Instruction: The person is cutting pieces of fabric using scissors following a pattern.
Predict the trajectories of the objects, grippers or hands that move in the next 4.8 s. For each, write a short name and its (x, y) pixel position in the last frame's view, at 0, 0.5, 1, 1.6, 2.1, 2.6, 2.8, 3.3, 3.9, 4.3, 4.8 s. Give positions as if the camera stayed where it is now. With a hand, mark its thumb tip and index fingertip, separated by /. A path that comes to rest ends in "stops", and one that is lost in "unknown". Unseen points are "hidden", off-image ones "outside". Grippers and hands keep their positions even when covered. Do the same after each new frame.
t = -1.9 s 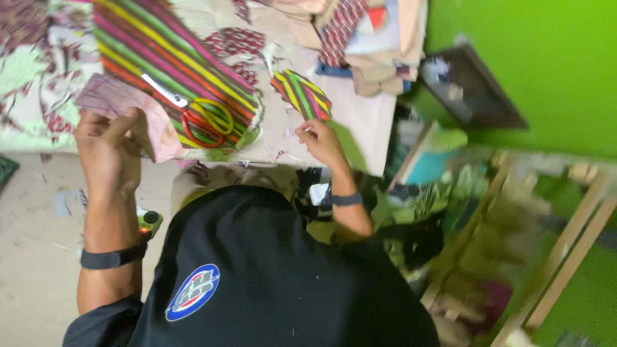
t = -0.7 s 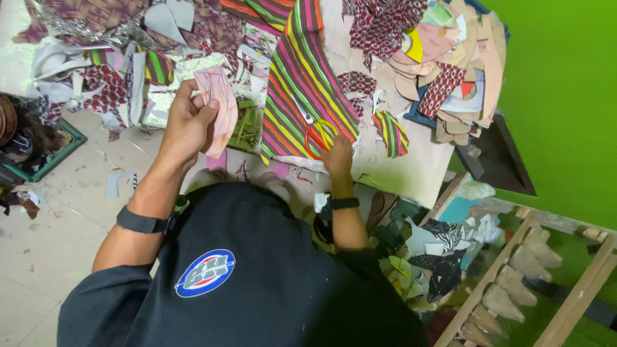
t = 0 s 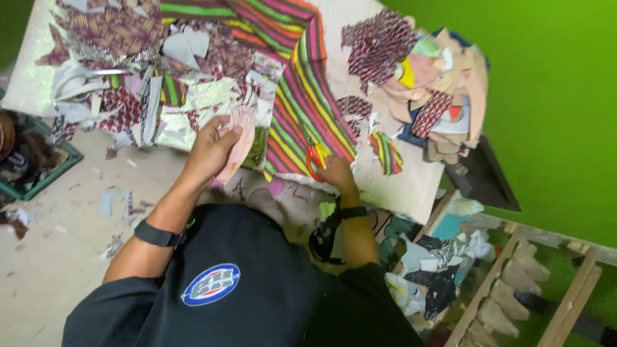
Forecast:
pink paper pattern template: (239, 140) (257, 152) (288, 174) (302, 173) (325, 170) (345, 173) (340, 171) (327, 168) (319, 167) (316, 164) (316, 161)
orange and yellow scissors: (312, 150) (318, 149) (335, 175) (351, 174) (370, 174) (390, 175) (380, 172) (362, 170) (353, 173) (350, 170) (355, 165)
large multicolored striped fabric: (304, 116) (304, 116) (304, 116) (304, 116) (304, 116) (290, 120) (288, 124) (297, 126) (294, 134) (292, 126) (280, 123)
left hand: (238, 130)/(238, 121) (253, 147)/(255, 140) (282, 166)/(285, 159) (298, 172)/(298, 163) (299, 171)/(298, 164) (257, 163)/(246, 149) (259, 165)/(245, 150) (275, 158)/(275, 158) (285, 137)/(297, 126) (293, 174)/(293, 168) (295, 148)/(300, 159)
right hand: (319, 171)/(328, 168) (302, 183)/(303, 178) (303, 193)/(311, 187) (317, 188)/(316, 183) (332, 189)/(339, 183) (350, 188)/(356, 185) (344, 187)/(350, 186) (330, 185)/(336, 185) (322, 185)/(326, 182) (317, 182)/(320, 182) (319, 179)/(324, 179)

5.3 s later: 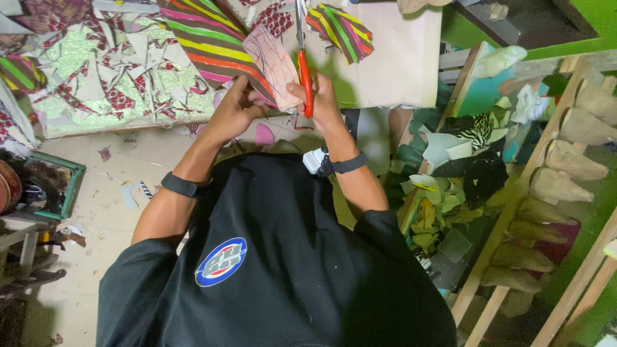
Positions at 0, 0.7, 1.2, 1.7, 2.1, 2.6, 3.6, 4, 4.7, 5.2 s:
pink paper pattern template: (273, 66) (277, 64) (280, 61) (274, 69) (259, 71) (256, 67) (239, 69) (232, 55) (251, 82) (256, 75)
orange and yellow scissors: (302, 52) (305, 49) (308, 47) (301, 49) (283, 48) (283, 46) (263, 46) (258, 27) (272, 62) (281, 59)
large multicolored striped fabric: (214, 40) (219, 41) (219, 43) (219, 50) (219, 43) (235, 13) (208, 1) (199, 4) (257, 41) (277, 38)
left hand: (265, 108)/(264, 87) (271, 118)/(258, 76) (239, 87)/(248, 87) (185, 68)/(185, 57) (209, 83)/(209, 77) (223, 72)/(225, 82) (215, 72)/(219, 58) (196, 56)/(212, 47) (194, 65)/(234, 61) (234, 88)/(244, 81)
right hand: (288, 86)/(298, 85) (292, 83)/(300, 79) (296, 83)/(306, 82) (290, 86)/(299, 81) (278, 86)/(274, 66) (274, 84)/(276, 72) (258, 86)/(259, 69) (255, 72)/(254, 55) (269, 96)/(273, 86) (272, 97)/(279, 89)

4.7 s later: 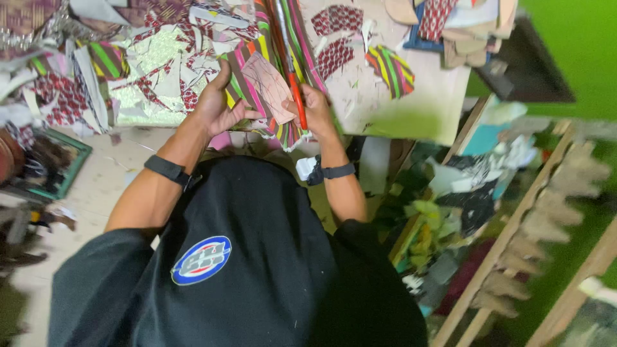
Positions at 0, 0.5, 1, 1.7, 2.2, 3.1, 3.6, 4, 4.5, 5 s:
pink paper pattern template: (269, 87) (275, 82) (282, 82) (270, 84) (259, 89) (261, 81) (266, 78) (263, 75) (257, 80) (256, 83)
orange and yellow scissors: (292, 73) (301, 72) (307, 73) (288, 72) (279, 76) (290, 72) (299, 74) (297, 74) (287, 80) (294, 92)
large multicolored striped fabric: (284, 43) (294, 46) (282, 31) (298, 48) (300, 55) (311, 62) (317, 69) (318, 74) (312, 76) (313, 83)
left hand: (222, 58)/(258, 64) (253, 87)/(263, 85) (274, 113)/(277, 106) (232, 64)/(247, 62) (255, 73)/(254, 59) (235, 51)/(263, 53) (259, 69)/(263, 58) (264, 75)/(264, 58) (257, 73)/(257, 64) (256, 81)/(259, 71)
right hand: (283, 102)/(288, 94) (286, 104)/(293, 98) (294, 101)/(299, 92) (279, 101)/(284, 97) (270, 105)/(276, 101) (276, 101)/(284, 96) (281, 101)/(290, 99) (278, 97)/(286, 94) (274, 103)/(280, 101) (284, 113)/(288, 115)

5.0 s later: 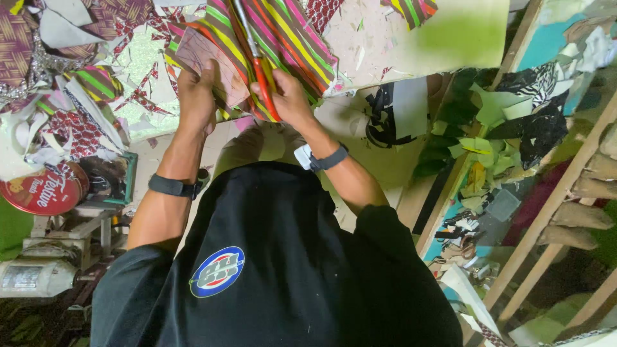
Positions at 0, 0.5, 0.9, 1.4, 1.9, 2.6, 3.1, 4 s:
pink paper pattern template: (211, 66) (204, 61) (212, 57) (203, 74) (200, 81) (201, 86) stops
orange and yellow scissors: (256, 59) (289, 114) (286, 151) (258, 148) (233, 139) stops
large multicolored striped fabric: (275, 40) (268, 47) (265, 47) (245, 49) (240, 55) stops
left hand: (209, 63)/(210, 50) (197, 57)/(197, 43) (207, 55)/(206, 43) (199, 72)/(203, 63) (194, 79)/(204, 74) (194, 86)/(201, 84) (196, 85)/(201, 82) (199, 85)/(207, 87)
right hand: (254, 88)/(261, 88) (298, 131)/(280, 137) (297, 164)/(277, 164) (259, 165)/(251, 155) (228, 155)/(224, 151) (221, 151)/(224, 139) stops

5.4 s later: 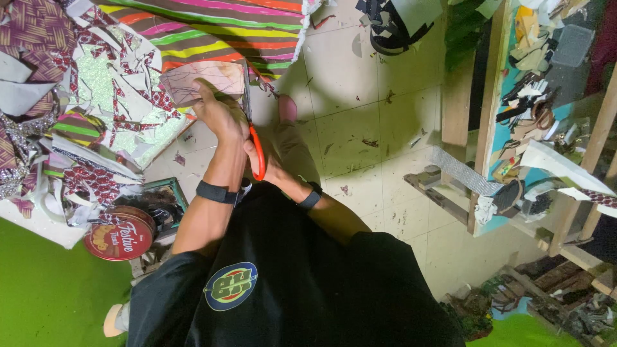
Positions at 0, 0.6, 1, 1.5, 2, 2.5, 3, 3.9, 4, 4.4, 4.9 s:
orange and yellow scissors: (251, 125) (247, 127) (246, 126) (244, 124) (283, 138) (302, 107) (303, 96) (290, 95) (288, 94) (288, 97) (289, 100)
large multicolored striped fabric: (224, 31) (218, 34) (217, 34) (218, 33) (235, 23) (251, 20) (264, 22) (267, 21) (267, 20) (264, 21) (261, 22)
left hand: (196, 82)/(205, 84) (189, 84)/(199, 86) (190, 85)/(201, 92) (188, 84)/(198, 86) (193, 73)/(190, 64) (210, 71)/(191, 56) (235, 87)/(192, 72) (235, 84)/(211, 82) (235, 84)/(215, 84) stops
right hand: (245, 143)/(243, 130) (242, 143)/(242, 144) (241, 145)/(241, 146) (240, 145)/(242, 148) (303, 147)/(286, 164) (338, 102)/(305, 132) (332, 93)/(311, 120) (314, 101)/(296, 117) (312, 102)/(296, 118) (308, 109)/(299, 120) (305, 119)/(301, 121)

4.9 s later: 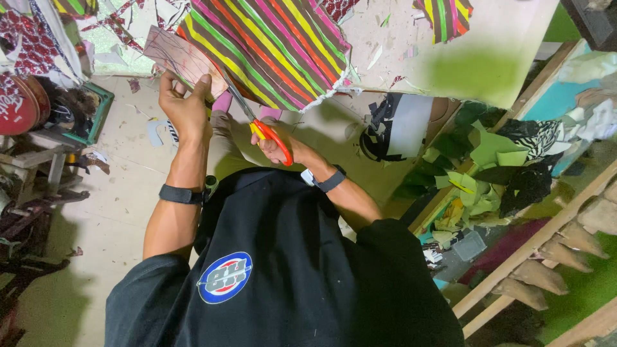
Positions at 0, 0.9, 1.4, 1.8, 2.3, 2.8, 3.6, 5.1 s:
pink paper pattern template: (186, 61) (189, 65) (189, 66) (189, 67) (189, 71) (193, 73) (195, 76) (182, 79)
orange and yellow scissors: (255, 121) (255, 122) (254, 119) (253, 117) (250, 117) (248, 113) (248, 106) (247, 98)
large multicolored striped fabric: (268, 46) (270, 49) (271, 47) (269, 48) (266, 50) (266, 47) (264, 41) (246, 31)
left hand: (208, 78)/(190, 72) (209, 82)/(189, 70) (209, 83)/(190, 71) (210, 84)/(192, 74) (210, 86)/(189, 73) (212, 88)/(194, 78) (214, 91)/(196, 80) (205, 94)/(173, 80)
right hand: (259, 147)/(255, 143) (259, 149)/(259, 145) (264, 140)/(257, 142) (260, 140)/(255, 140) (263, 138)/(254, 139) (261, 136)/(252, 136) (255, 129)/(254, 126) (263, 125)/(255, 117)

